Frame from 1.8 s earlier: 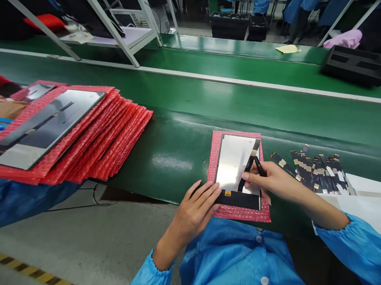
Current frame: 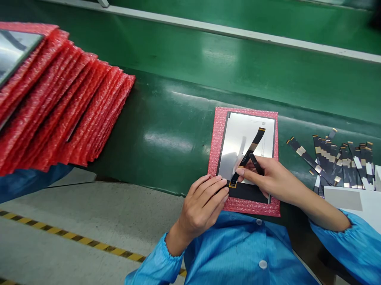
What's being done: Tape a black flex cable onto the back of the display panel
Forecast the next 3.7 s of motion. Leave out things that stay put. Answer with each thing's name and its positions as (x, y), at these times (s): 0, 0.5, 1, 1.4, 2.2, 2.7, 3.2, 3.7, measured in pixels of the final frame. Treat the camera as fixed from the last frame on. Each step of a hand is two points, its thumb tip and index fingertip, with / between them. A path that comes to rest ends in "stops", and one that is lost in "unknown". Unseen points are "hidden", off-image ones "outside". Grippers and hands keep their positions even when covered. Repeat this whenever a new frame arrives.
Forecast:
black tweezers: (257, 165) (254, 165) (254, 166) (254, 167) (296, 158) (317, 237) outside outside
left hand: (225, 198)/(230, 190) (226, 197)/(232, 187) (229, 196)/(236, 185) (231, 206)/(234, 190) (234, 207)/(235, 187) (228, 203)/(235, 188) (221, 203)/(238, 191) unknown
right hand: (239, 171)/(238, 175) (238, 172)/(239, 179) (238, 172)/(236, 178) (238, 173)/(238, 178) (271, 161)/(265, 154) (315, 227)/(295, 236) outside outside

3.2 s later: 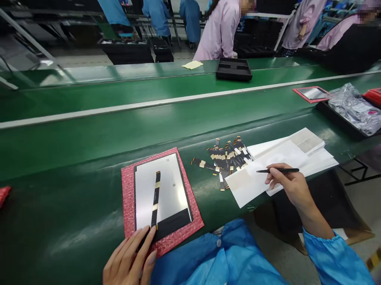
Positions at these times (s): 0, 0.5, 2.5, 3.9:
black tweezers: (278, 170) (264, 167) (297, 221) (222, 201)
grey tape strip: (238, 180) (238, 180) (252, 203) (181, 217)
right hand: (272, 170)/(267, 168) (257, 168)/(256, 171) (278, 226)/(273, 215) (209, 205)/(210, 209)

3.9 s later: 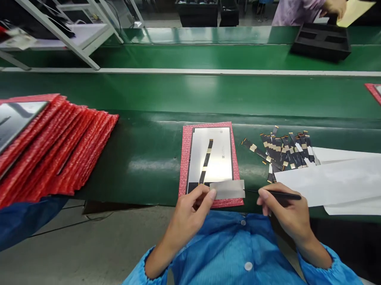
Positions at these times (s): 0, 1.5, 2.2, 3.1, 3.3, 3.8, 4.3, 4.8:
black tweezers: (279, 195) (256, 191) stops
grey tape strip: (227, 189) (219, 185) (219, 184) stops
left hand: (215, 194)/(213, 206) (209, 193)/(204, 199) stops
right hand: (262, 192)/(260, 196) (244, 191)/(242, 192) (243, 191)/(241, 191) (244, 191)/(241, 190) (244, 190)/(240, 187) (243, 190)/(241, 190) (245, 190)/(240, 187) (244, 190)/(242, 190)

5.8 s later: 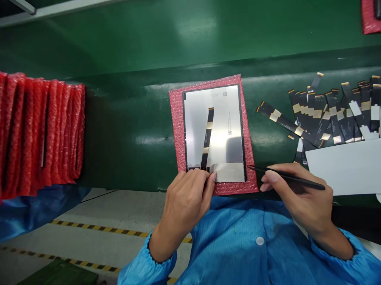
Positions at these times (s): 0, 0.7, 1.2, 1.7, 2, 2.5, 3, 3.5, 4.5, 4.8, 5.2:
black tweezers: (287, 177) (280, 167) (261, 185) (262, 184) (261, 183) (266, 180) (253, 176) (253, 173) (275, 180) (254, 180) (250, 175)
left hand: (215, 179)/(208, 186) (216, 179)/(206, 188) (216, 175)/(205, 184) (213, 175)/(206, 182) (195, 176)/(195, 163) (239, 187)/(243, 169) (227, 183)/(234, 167) (230, 187)/(238, 173) (235, 191)/(246, 180) (219, 190)/(228, 181) (182, 160)/(180, 142)
right hand: (269, 175)/(266, 170) (260, 177)/(259, 156) (254, 186)/(241, 176) (252, 187)/(237, 178) (253, 187)/(239, 177) (252, 187)/(242, 179) (251, 189)/(234, 181) (247, 188)/(232, 176) (259, 186)/(249, 175) (248, 192)/(232, 184) (247, 190)/(233, 188)

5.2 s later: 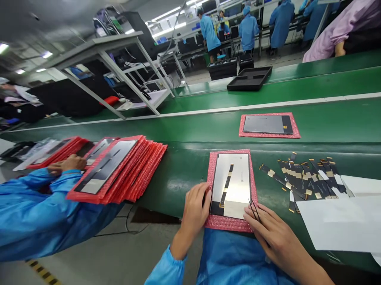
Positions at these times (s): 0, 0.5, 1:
left hand: (210, 195)/(212, 182) (220, 157)/(221, 151) (212, 155)/(211, 151)

